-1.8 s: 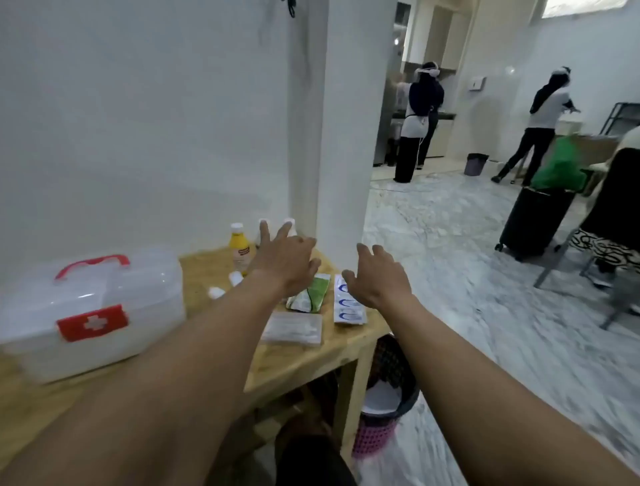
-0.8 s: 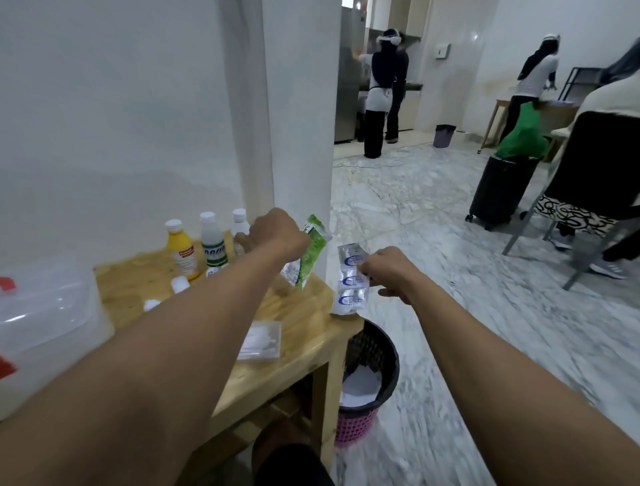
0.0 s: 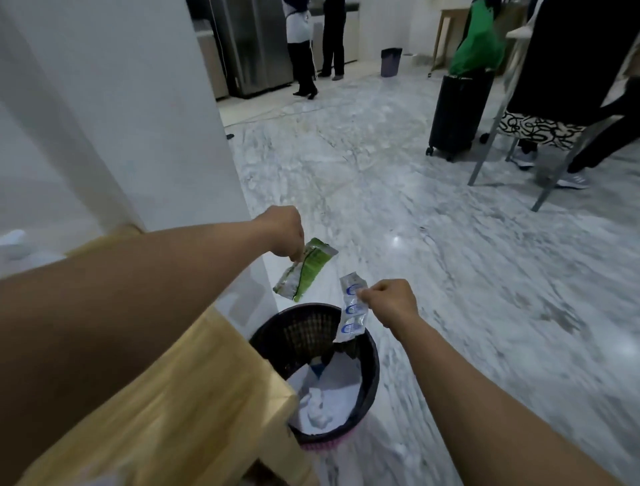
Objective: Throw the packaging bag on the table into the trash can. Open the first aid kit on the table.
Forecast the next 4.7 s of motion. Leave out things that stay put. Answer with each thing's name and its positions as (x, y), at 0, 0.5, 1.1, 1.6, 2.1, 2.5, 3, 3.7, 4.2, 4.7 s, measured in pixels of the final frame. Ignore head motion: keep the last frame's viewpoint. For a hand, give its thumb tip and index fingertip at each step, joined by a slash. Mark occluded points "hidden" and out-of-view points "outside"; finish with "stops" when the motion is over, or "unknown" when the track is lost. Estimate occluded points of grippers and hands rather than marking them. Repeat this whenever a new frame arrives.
green and white sachet: (306, 270) (303, 309) hidden hidden hidden hidden hidden hidden hidden hidden
silver and blue foil strip: (352, 307) (346, 352) (335, 390) (335, 390) (335, 390) hidden hidden hidden hidden hidden
left hand: (298, 259)/(297, 251) (299, 297)/(301, 295) (304, 302)/(309, 285) (264, 233)/(264, 210) outside unknown
right hand: (360, 292)/(369, 302) (356, 342)/(364, 342) (356, 345)/(358, 342) (327, 273)/(333, 280) (100, 261)/(153, 221) outside unknown

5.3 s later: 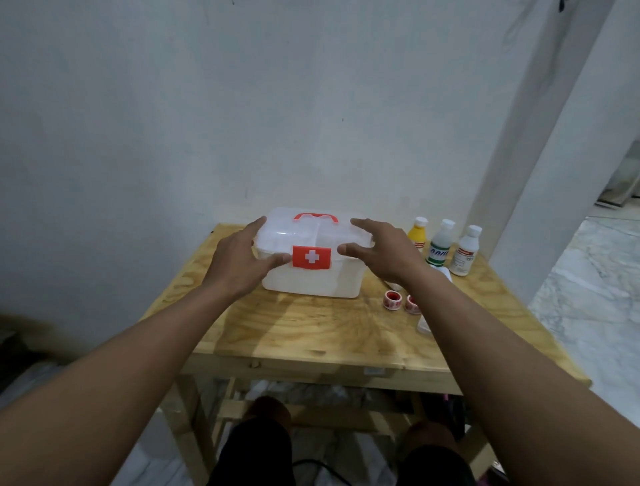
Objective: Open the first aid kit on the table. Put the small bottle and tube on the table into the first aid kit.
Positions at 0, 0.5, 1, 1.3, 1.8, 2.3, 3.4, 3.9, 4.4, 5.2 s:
clear first aid kit lid with red handle and latch: (314, 233) (316, 190) (311, 181) (311, 191) (314, 211) (309, 218) hidden hidden hidden hidden
flat clear plastic pack: (424, 326) (424, 326) hidden hidden hidden hidden (434, 319) (435, 283) (346, 236) (345, 260)
left hand: (291, 255)/(266, 217) (282, 197)/(264, 189) (267, 184)/(264, 186) (266, 222)/(266, 204) (266, 222)/(266, 227) (265, 218)/(262, 221) (338, 276)/(323, 257) (329, 272)/(312, 241) (282, 244)/(275, 225) (289, 247)/(276, 226)
right hand: (340, 245)/(354, 216) (357, 196)/(371, 190) (361, 242)/(361, 216) (365, 246)/(368, 217) (360, 239)/(357, 229) (361, 236)/(359, 233) (452, 340)/(451, 315) (447, 309)/(461, 288) (349, 248)/(360, 227) (322, 251)/(342, 240)

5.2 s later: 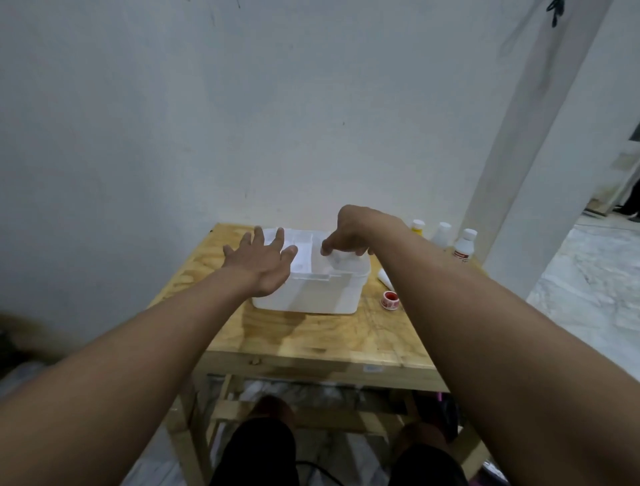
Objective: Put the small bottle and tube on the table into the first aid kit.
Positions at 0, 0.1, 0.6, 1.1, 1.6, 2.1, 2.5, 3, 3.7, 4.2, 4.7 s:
red and white tape roll: (390, 300) (390, 300) (390, 300) (390, 300) (390, 300) (390, 300) (390, 300) (390, 300) (395, 302) (411, 290) (342, 227)
red and white tape roll: (411, 305) (411, 305) (411, 305) (411, 305) (411, 305) (411, 305) (411, 305) (411, 305) (413, 305) (431, 295) (384, 232)
left hand: (291, 246)/(278, 225) (290, 246)/(276, 227) (284, 247)/(268, 231) (290, 245)/(274, 230) (284, 246)/(274, 232) (285, 246)/(278, 231) (295, 241)/(287, 231) (404, 279)/(391, 267) (400, 298)/(387, 292) (416, 289)/(399, 280) (346, 229)/(330, 225)
right hand: (323, 251)/(343, 240) (323, 256)/(343, 242) (315, 274)/(336, 261) (329, 272)/(334, 268) (315, 275)/(322, 276) (323, 271)/(328, 276) (363, 235)/(357, 238) (438, 262)/(423, 261) (413, 302)/(415, 290) (429, 300)/(439, 299) (383, 235)/(385, 232)

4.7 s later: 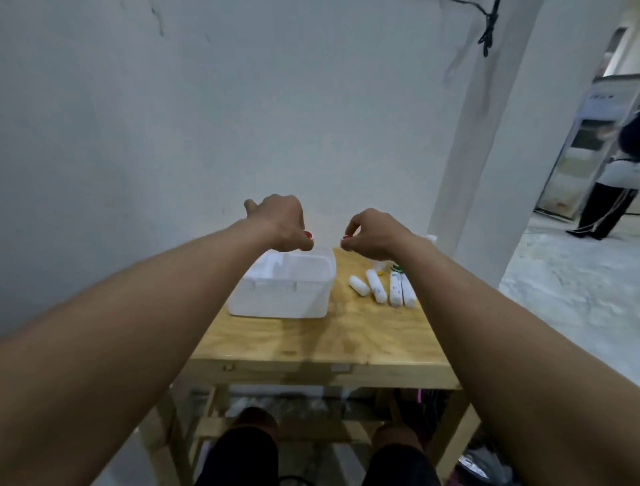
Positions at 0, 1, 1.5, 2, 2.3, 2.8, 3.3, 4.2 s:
red and white tape roll: (308, 236) (232, 264) (235, 268) (236, 268) (234, 270) stops
red and white tape roll: (346, 240) (250, 263) (249, 262) (250, 262) (250, 261) (249, 265) stops
left hand: (310, 238)/(296, 234) (238, 269)/(229, 259) (236, 269)/(231, 257) (232, 268)/(235, 257) (232, 265)/(231, 256) (229, 265)/(227, 259) (249, 243)/(242, 241) (362, 282)/(364, 272)
right hand: (344, 241)/(347, 240) (246, 267)/(252, 258) (246, 265)/(253, 258) (250, 264)/(255, 258) (248, 263)/(254, 255) (246, 269)/(254, 257) (283, 246)/(281, 248) (378, 275)/(385, 275)

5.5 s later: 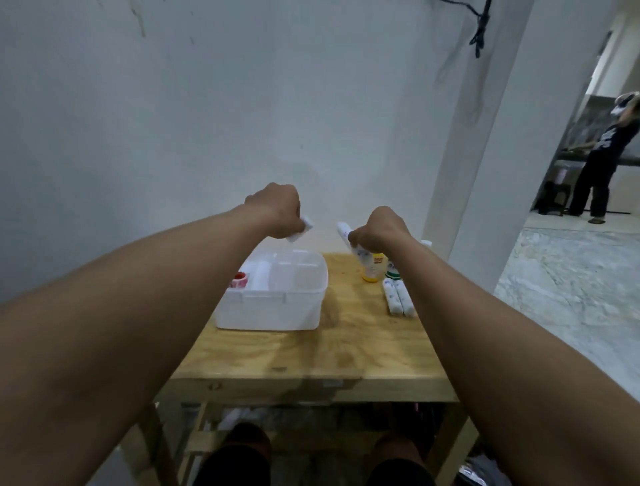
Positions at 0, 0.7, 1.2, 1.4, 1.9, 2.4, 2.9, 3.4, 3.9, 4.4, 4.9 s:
short white bandage roll: (300, 228) (232, 260) (230, 267) (226, 261) (226, 261) (226, 261) (226, 261) (226, 261) hidden hidden hidden
medium white bandage roll: (353, 241) (265, 269) (256, 277) stops
long white wrapped gauze roll: (392, 298) (392, 298) (392, 298) (392, 298) (392, 298) (392, 298) (394, 301) (385, 302) (380, 261) (305, 241) (285, 257)
long white wrapped gauze roll: (406, 299) (406, 299) (406, 299) (406, 299) (406, 299) (406, 299) (407, 299) (409, 300) (416, 274) (356, 244) (318, 251)
left hand: (306, 225)/(294, 225) (234, 250)/(222, 248) (237, 256)/(222, 251) (241, 244)/(226, 240) (332, 231)/(325, 229) (390, 275)/(381, 273) (391, 286)/(383, 285) (389, 291)/(381, 282) (384, 250)/(374, 248) (310, 221)/(306, 219) (290, 244)/(291, 232)
right hand: (356, 240)/(370, 245) (262, 257)/(272, 256) (256, 262)/(268, 254) (276, 248)/(283, 246) (374, 253)/(375, 253) (415, 284)/(417, 279) (412, 293)/(415, 289) (404, 295)/(407, 294) (416, 277)/(419, 275) (361, 246)/(355, 244) (319, 247)/(321, 229)

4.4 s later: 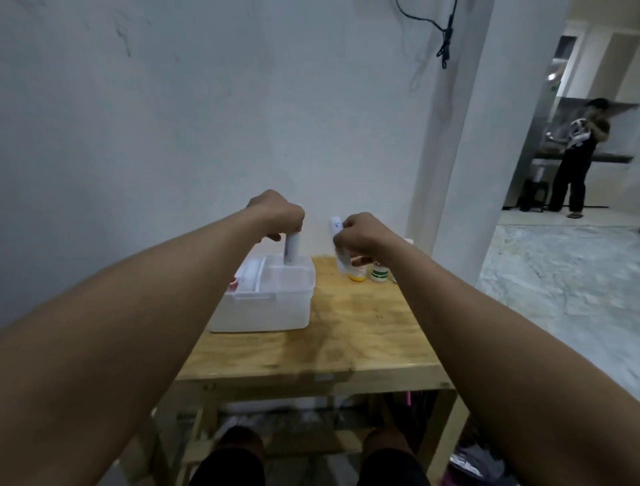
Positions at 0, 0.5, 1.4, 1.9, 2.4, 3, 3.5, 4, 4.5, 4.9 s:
long white wrapped gauze roll: (292, 243) (275, 259) (278, 280) (276, 283) (284, 283) (280, 285) (271, 285) (273, 284) (283, 284) (274, 286)
long white wrapped gauze roll: (340, 243) (306, 252) (293, 279) (295, 281) stops
left hand: (296, 224)/(292, 222) (278, 247)/(279, 236) (276, 286)/(276, 271) (267, 285)/(277, 272) (277, 270)/(282, 279) (272, 280)/(280, 278) (275, 279)/(273, 277) (272, 274)/(272, 276) (280, 279)/(285, 279) (274, 283)/(279, 279)
right hand: (345, 245)/(340, 244) (306, 248)/(307, 232) (297, 280)/(294, 279) (293, 277)/(295, 287) (294, 278)/(298, 284) (299, 275)/(300, 283) (297, 275)/(300, 284) (295, 270)/(298, 278) (300, 278)/(299, 282) (299, 277)/(302, 280)

